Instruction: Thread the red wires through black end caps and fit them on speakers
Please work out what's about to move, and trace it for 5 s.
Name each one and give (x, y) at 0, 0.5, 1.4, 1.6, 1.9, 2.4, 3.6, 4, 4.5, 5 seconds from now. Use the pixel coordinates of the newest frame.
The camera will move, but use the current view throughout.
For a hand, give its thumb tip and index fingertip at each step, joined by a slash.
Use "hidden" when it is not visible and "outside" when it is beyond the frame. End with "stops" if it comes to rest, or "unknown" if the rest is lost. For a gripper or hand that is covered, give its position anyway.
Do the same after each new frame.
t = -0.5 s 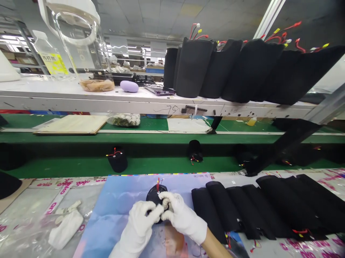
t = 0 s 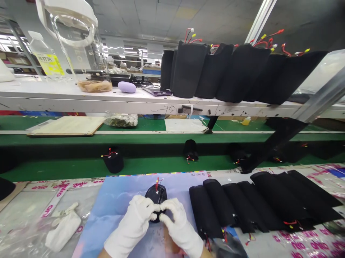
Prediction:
black cylindrical speaker with end cap and red wires: (156, 200) (149, 204) (150, 202) (149, 201) (151, 202) (149, 203) (150, 204) (149, 202) (140, 159) (138, 158)
left hand: (148, 210)/(159, 206) (140, 212)/(140, 200) (148, 224)/(150, 218) (149, 213)/(154, 213) (146, 216)/(152, 218) (141, 216)/(150, 217) (145, 215)/(145, 211) (122, 211)/(114, 199) (125, 216)/(124, 208) unknown
right hand: (168, 213)/(163, 209) (158, 224)/(153, 216) (155, 198)/(157, 205) (157, 197)/(158, 202) (170, 209)/(166, 207) (153, 217)/(152, 219) (159, 220)/(164, 186) (144, 218)/(155, 184) (140, 161)/(144, 154) (188, 146)/(189, 145)

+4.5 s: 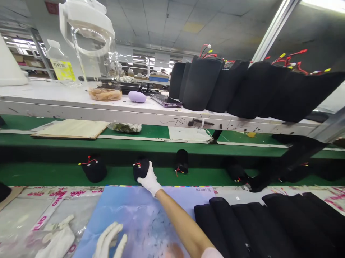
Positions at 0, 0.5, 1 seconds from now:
right hand: (142, 171)/(146, 163) (194, 158)/(194, 157) (309, 239)/(339, 233)

